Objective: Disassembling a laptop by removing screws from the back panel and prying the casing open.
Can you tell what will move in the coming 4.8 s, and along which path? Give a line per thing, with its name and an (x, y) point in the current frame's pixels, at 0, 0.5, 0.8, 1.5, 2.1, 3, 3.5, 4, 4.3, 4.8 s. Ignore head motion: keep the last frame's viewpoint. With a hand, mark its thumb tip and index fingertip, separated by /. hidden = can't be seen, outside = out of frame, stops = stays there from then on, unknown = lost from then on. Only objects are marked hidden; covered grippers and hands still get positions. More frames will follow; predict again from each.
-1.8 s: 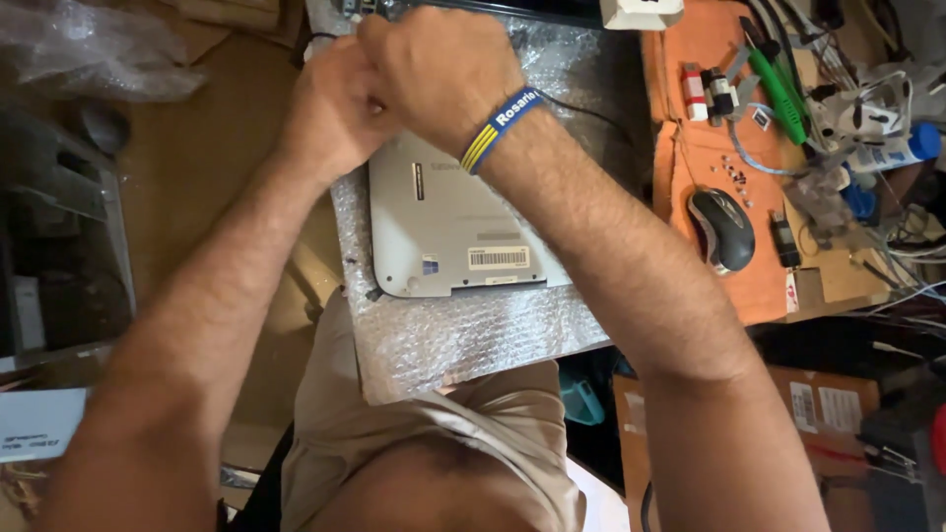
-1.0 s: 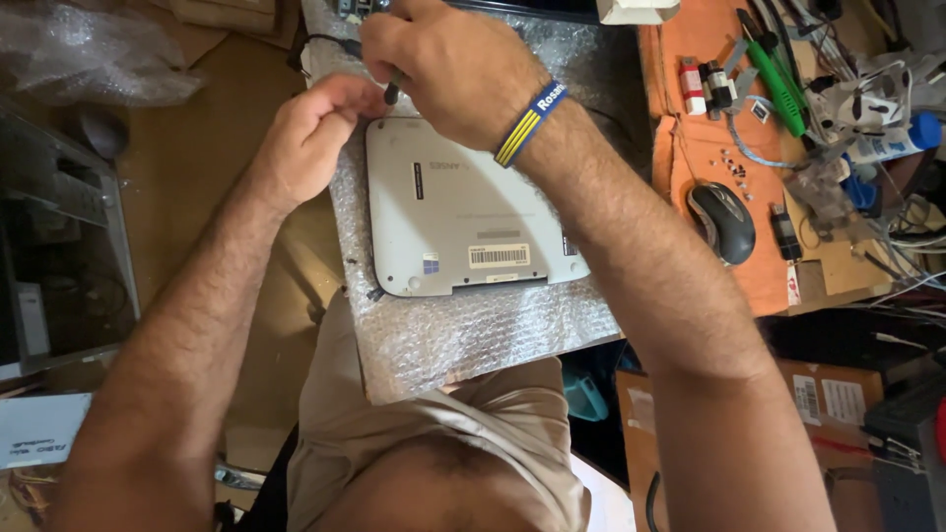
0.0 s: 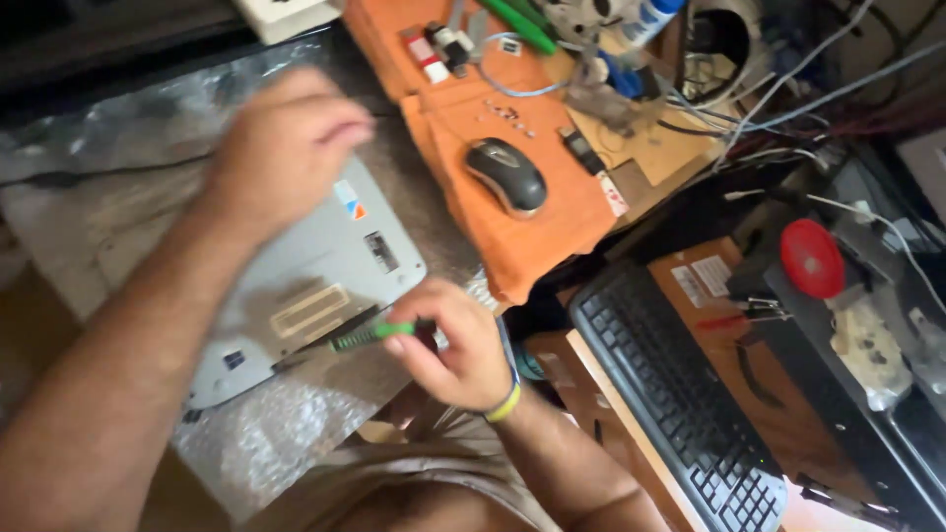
grey and black laptop: (296, 273) (296, 273) (296, 273) (296, 273) (296, 273) (296, 273) (274, 270) (281, 267) (274, 269) (293, 298)
green and black precision screwdriver: (377, 334) (492, 332) (492, 323) (235, 194) (156, 188) (148, 172) (343, 241) (443, 313) (428, 302) (452, 324)
left hand: (363, 128)/(367, 123) (511, 113)/(509, 100) (509, 71)/(507, 67) (88, 189)/(122, 179) (132, 203)/(161, 182) (167, 188)/(165, 190) (217, 282)/(184, 229) (223, 223)/(150, 201) (183, 243)/(95, 227) (209, 273)/(141, 243)
right hand: (391, 337)/(394, 325) (505, 334)/(506, 322) (509, 328)/(511, 314) (253, 187)/(253, 175) (160, 172)/(154, 157) (162, 161)/(137, 160) (346, 256)/(368, 236) (431, 319)/(428, 305) (423, 309)/(419, 249) (436, 331)/(441, 275)

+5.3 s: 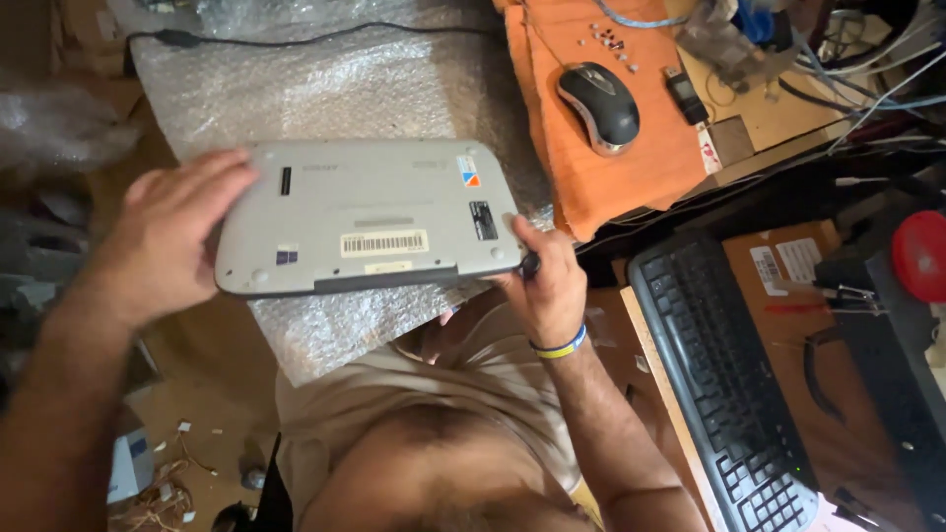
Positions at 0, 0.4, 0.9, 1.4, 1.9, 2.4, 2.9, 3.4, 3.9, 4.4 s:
grey and black laptop: (370, 214) (364, 157) (364, 193) (363, 211) (361, 221) (365, 238) (352, 250) (362, 280) (370, 252) (372, 249)
green and black precision screwdriver: (529, 265) (559, 116) (463, 96) (468, 113) (492, 122) (573, 246) (558, 312) (543, 365) (530, 289) (527, 309)
left hand: (258, 280)/(255, 170) (254, 191)/(235, 170) (250, 146)/(234, 177) (251, 164)/(240, 186) (256, 196)/(230, 196) (271, 283)/(245, 256) (238, 320)/(214, 269) (322, 355)/(346, 318) (393, 325)/(398, 295) (383, 315)/(395, 294)
right hand: (487, 273)/(521, 219) (512, 137)/(546, 102) (429, 106)/(480, 97) (417, 128)/(475, 122) (449, 135)/(488, 114) (491, 278)/(563, 229) (495, 322)/(544, 291) (501, 362)/(532, 351) (506, 294)/(521, 251) (532, 321)/(541, 300)

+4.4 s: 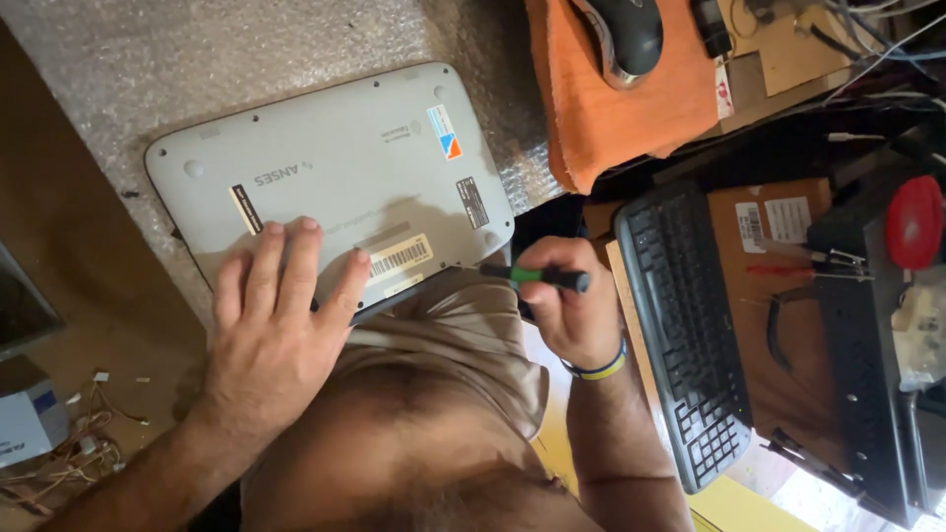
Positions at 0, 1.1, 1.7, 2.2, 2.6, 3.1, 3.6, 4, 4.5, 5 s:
green and black precision screwdriver: (520, 275) (498, 275) (493, 258) (455, 258) (467, 251) (488, 255) (480, 256) (496, 241) (520, 207) (591, 266)
small case screw: (443, 265) (443, 265) hidden hidden hidden hidden hidden (454, 248) hidden hidden
left hand: (346, 279)/(361, 255) (371, 328)/(361, 257) (489, 281)/(473, 267) (490, 278)/(458, 247) (491, 281)/(458, 242) (477, 268)/(488, 244) (459, 253)/(469, 246) (428, 228)/(466, 220) (457, 214)/(449, 215) outside
right hand: (529, 291)/(534, 264) (500, 293)/(503, 264) (476, 281)/(505, 226) (485, 262)/(493, 254) (441, 277)/(494, 229) (462, 267)/(498, 232) (475, 259)/(501, 234) (493, 244)/(522, 223) (518, 220)/(547, 191) (612, 282)/(620, 263)

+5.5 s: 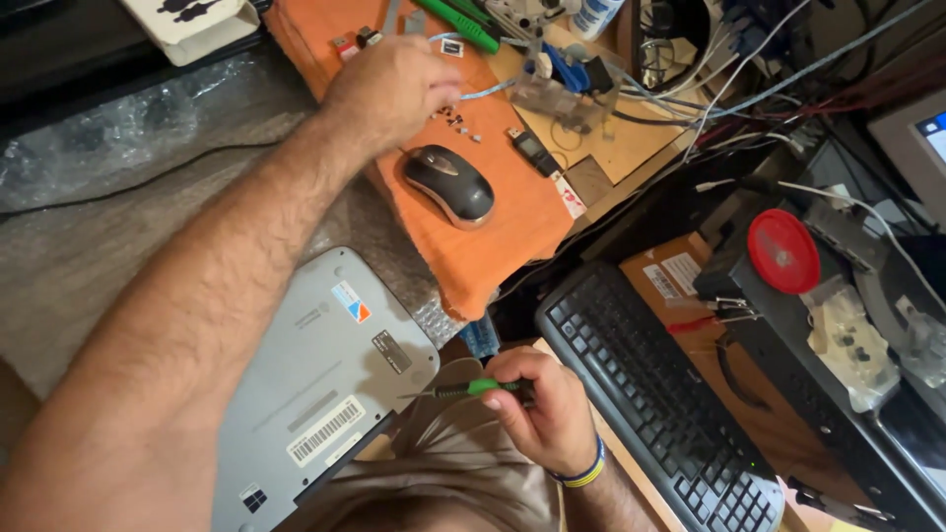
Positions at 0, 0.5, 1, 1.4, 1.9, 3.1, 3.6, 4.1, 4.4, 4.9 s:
grey and black laptop: (303, 387) (303, 387) (289, 390) (299, 381) (261, 360) (228, 275) (141, 256) (121, 264) (92, 251) (74, 253)
green and black precision screwdriver: (473, 387) (512, 386) (435, 356) (416, 322) (413, 325) (375, 308) (349, 300) (350, 279) (342, 262) (303, 187)
left hand: (462, 95)/(460, 84) (225, 243)/(219, 227) outside/(161, 520) outside/(131, 499) (104, 508)/(78, 464) (109, 322)/(151, 230) (254, 368)/(197, 358) (325, 329)/(197, 348) (236, 351)/(131, 359) (193, 486)/(136, 451)
right hand: (491, 395)/(502, 378) (549, 391)/(546, 370) (415, 367)/(419, 322) (381, 337)/(412, 298) (381, 347)/(391, 303) (325, 326)/(338, 308) (325, 334)/(312, 291) (334, 302)/(313, 271) (304, 256)/(309, 263) (266, 172)/(270, 180)

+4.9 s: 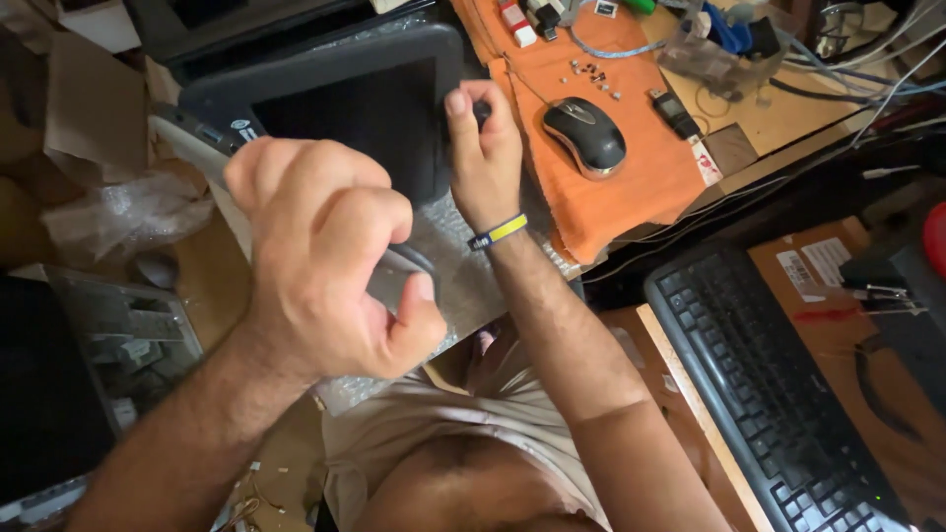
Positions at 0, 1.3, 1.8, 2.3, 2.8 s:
grey and black laptop: (310, 148) (312, 169) (310, 156) (327, 141) (364, 156)
green and black precision screwdriver: (480, 112) (459, 377) (445, 365) (454, 353) (465, 211)
left hand: (420, 270)/(389, 239) (432, 264)/(422, 258) (420, 237)/(435, 240) (445, 237)/(438, 226) (472, 255)/(421, 248)
right hand: (458, 94)/(455, 105) (434, 341)/(457, 276) (427, 329)/(468, 261) (438, 315)/(463, 252) (472, 226)/(465, 191)

